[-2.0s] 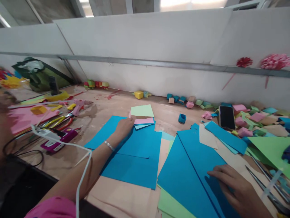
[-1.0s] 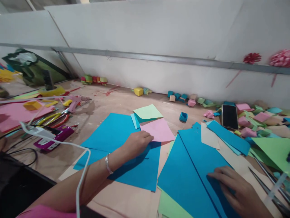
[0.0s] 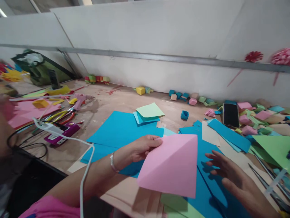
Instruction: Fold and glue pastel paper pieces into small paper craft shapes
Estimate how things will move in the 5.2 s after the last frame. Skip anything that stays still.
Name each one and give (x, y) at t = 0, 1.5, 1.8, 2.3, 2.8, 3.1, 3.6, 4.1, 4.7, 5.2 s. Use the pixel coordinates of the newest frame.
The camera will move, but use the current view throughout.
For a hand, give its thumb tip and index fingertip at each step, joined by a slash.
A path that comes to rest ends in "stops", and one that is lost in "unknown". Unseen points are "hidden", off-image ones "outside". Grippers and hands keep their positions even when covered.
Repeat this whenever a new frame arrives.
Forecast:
pink paper square: hidden (194, 176) (191, 170) (216, 145) (206, 148) (186, 150) (185, 156) (209, 172) (186, 165) (191, 166)
right hand: (222, 174)/(212, 154) (213, 172)/(211, 175) (208, 172)/(211, 178) (233, 163)/(234, 163) (223, 163)/(222, 163) (202, 160)/(202, 160) (204, 157)/(201, 156) (238, 185)/(228, 174) (194, 197)/(187, 193) (201, 176)/(201, 179)

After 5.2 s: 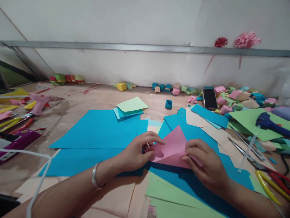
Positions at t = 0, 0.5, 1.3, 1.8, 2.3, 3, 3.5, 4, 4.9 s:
pink paper square: (174, 150) (172, 156) (177, 164) (182, 158) (184, 159) (185, 162) (185, 157) (183, 162) (181, 167)
right hand: (185, 158)/(186, 161) (186, 152)/(184, 154) (187, 152)/(184, 152) (191, 147)/(190, 144) (193, 145)/(192, 139) (192, 144)/(191, 139) (193, 140)/(192, 135) (189, 143)/(189, 137) (180, 148)/(179, 144)

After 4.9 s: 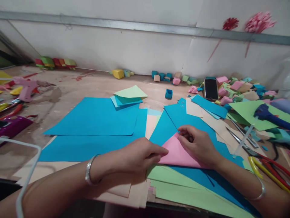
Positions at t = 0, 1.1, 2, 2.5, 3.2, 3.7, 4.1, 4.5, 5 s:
pink paper square: (179, 153) (180, 149) (177, 149) (176, 147) (177, 147) (183, 150) (187, 148) stops
left hand: (159, 158)/(164, 163) (162, 151)/(164, 151) (155, 153)/(166, 150) (157, 152)/(163, 152) (164, 151)/(161, 154) (177, 148)/(179, 144) (177, 151)/(183, 140) (172, 149)/(187, 144) (177, 151)/(186, 144)
right hand: (179, 136)/(178, 132) (182, 130)/(179, 126) (179, 133)/(177, 129) (180, 131)/(178, 128) (180, 132)/(182, 136) (180, 131)/(179, 135) (197, 122)/(192, 123) (213, 150)/(208, 147) (210, 158)/(208, 162)

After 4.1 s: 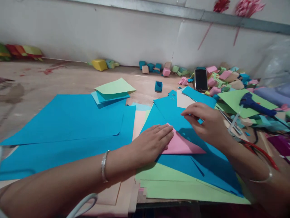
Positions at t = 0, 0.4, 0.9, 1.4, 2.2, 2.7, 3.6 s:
left hand: (168, 147)/(174, 135) (163, 146)/(178, 139) (168, 147)/(176, 139) (168, 145)/(176, 137) (168, 146)/(177, 138) (169, 146)/(178, 139) (175, 155)/(177, 140)
right hand: (187, 117)/(182, 118) (203, 143)/(198, 140) (200, 151)/(199, 155) (190, 162)/(178, 149) (210, 164)/(198, 149) (189, 168)/(175, 152) (186, 167)/(178, 153)

